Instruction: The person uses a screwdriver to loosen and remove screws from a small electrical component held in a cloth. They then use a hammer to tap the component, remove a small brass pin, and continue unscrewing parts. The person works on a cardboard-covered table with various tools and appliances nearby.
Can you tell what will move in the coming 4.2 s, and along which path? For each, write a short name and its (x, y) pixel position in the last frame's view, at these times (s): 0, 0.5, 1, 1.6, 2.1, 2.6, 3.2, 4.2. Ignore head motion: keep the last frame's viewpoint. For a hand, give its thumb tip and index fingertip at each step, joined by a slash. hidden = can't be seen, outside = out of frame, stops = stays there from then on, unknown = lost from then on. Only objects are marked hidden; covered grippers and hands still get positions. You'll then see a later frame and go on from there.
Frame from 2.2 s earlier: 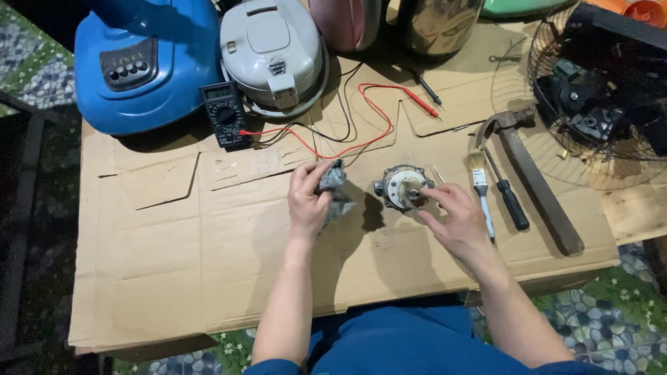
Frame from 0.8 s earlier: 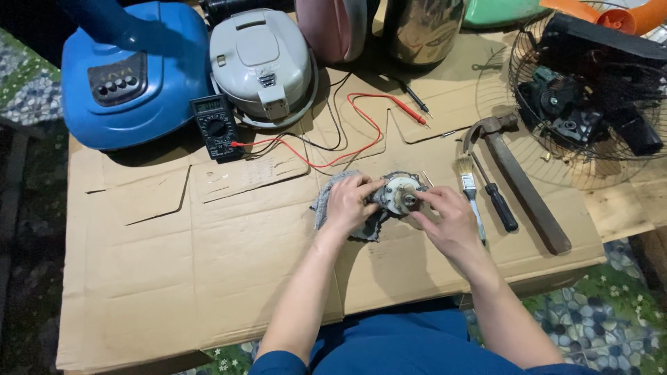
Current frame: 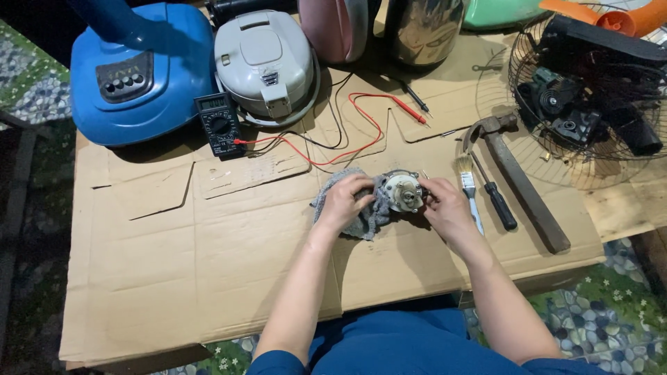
black-handled screwdriver: (494, 194) (494, 194) (494, 194) (488, 179) (513, 189) (480, 159) (424, 111) (418, 118)
right hand: (420, 207)/(417, 182) (426, 205)/(416, 179) (475, 193)/(476, 174) (482, 202)/(490, 180) (532, 196)/(536, 187) (496, 166)/(486, 162) (434, 165)/(434, 174) (439, 142)/(460, 128)

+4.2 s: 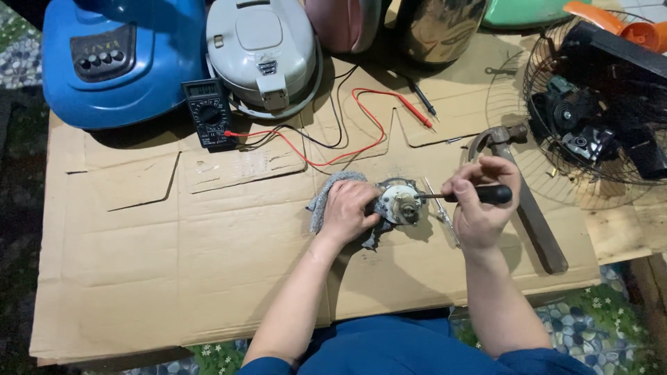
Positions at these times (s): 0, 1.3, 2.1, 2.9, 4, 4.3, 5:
black-handled screwdriver: (466, 195) (457, 208) (414, 223) (407, 233) hidden hidden (501, 219)
right hand: (459, 175)/(484, 162) (449, 201)/(451, 170) (423, 205)/(425, 199) (401, 216)/(408, 211) (407, 207)/(404, 207) (407, 209)/(404, 208) (513, 210)/(505, 193)

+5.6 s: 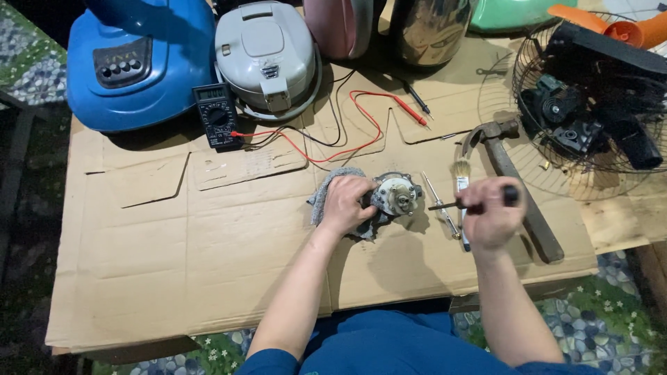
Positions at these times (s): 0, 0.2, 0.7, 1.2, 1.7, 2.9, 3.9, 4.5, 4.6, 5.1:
black-handled screwdriver: (474, 201) (467, 200) (447, 198) (438, 195) (417, 181) (421, 154) (390, 207) (430, 181) (432, 180) (426, 185)
right hand: (495, 180)/(492, 192) (502, 198)/(486, 204) (443, 206)/(445, 212) (414, 213)/(428, 214) (392, 182)/(399, 170) (405, 129)/(411, 138) (397, 212)/(376, 210) (444, 175)/(436, 185) (448, 169)/(439, 180) (424, 173)/(424, 184)

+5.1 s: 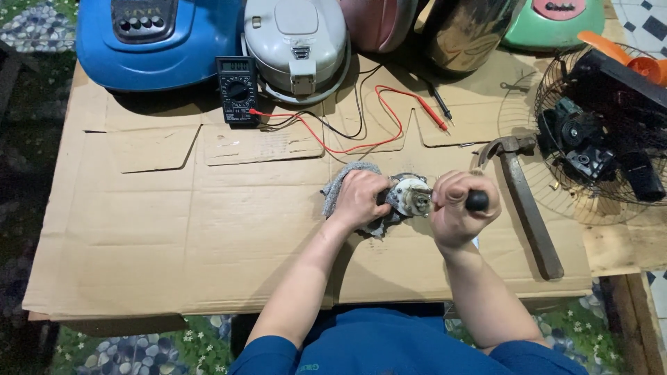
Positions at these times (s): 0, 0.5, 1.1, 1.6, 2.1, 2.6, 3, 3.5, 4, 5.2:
black-handled screwdriver: (459, 198) (442, 182) (451, 188) (472, 218) (465, 223) (465, 226) (455, 211) (471, 210) (478, 229) (463, 225)
right hand: (460, 186)/(454, 196) (418, 193)/(430, 198) (431, 210)/(450, 205) (502, 211)/(486, 211) (486, 224)/(479, 215) (472, 225)/(470, 222) (445, 202)/(450, 202) (482, 212)/(480, 216) (508, 232)/(486, 227) (460, 232)/(455, 233)

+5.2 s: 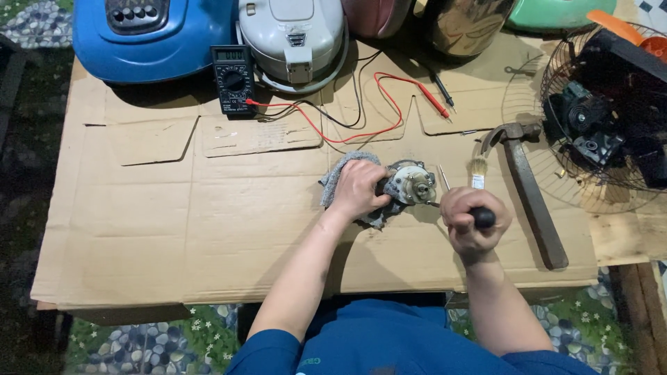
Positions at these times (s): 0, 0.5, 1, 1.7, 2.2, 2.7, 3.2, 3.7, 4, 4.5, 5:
round metal motor component with white cap: (412, 183) (409, 180) (409, 180) (409, 181) (409, 182) (404, 186) (406, 193) stops
black-handled screwdriver: (464, 211) (455, 197) (455, 205) (453, 225) (536, 207) (533, 231) (515, 231) (472, 207) (470, 203) (467, 187) (459, 170)
left hand: (391, 199)/(387, 178) (390, 195)/(388, 173) (387, 196)/(386, 173) (386, 197)/(386, 174) (382, 193)/(389, 170) (376, 191)/(387, 171) (380, 199)/(388, 178) stops
right hand: (461, 219)/(456, 220) (429, 216)/(447, 219) (428, 209)/(435, 215) (427, 240)/(443, 241) (542, 188)/(543, 207) (535, 207)/(531, 219) (498, 220)/(497, 209) (458, 205)/(459, 195) (455, 192)/(457, 190) (485, 189)/(457, 173) (471, 141)/(468, 151)

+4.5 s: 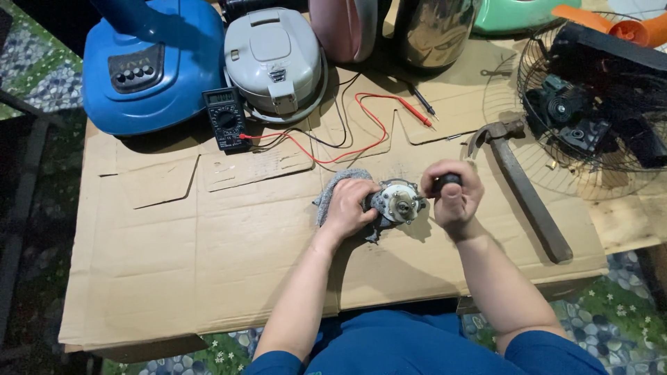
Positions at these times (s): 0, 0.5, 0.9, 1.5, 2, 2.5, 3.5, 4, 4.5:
black-handled screwdriver: (441, 187) (437, 172) (442, 187) (444, 182) (440, 176) (455, 191) (390, 186) (415, 181) (402, 176)
right hand: (455, 187)/(431, 175) (444, 143)/(443, 153) (426, 201)/(431, 204) (477, 167)/(448, 150) (445, 169)/(431, 172) (492, 167)/(484, 164) (370, 185)/(369, 180) (405, 181)/(415, 185) (391, 176)/(400, 191)

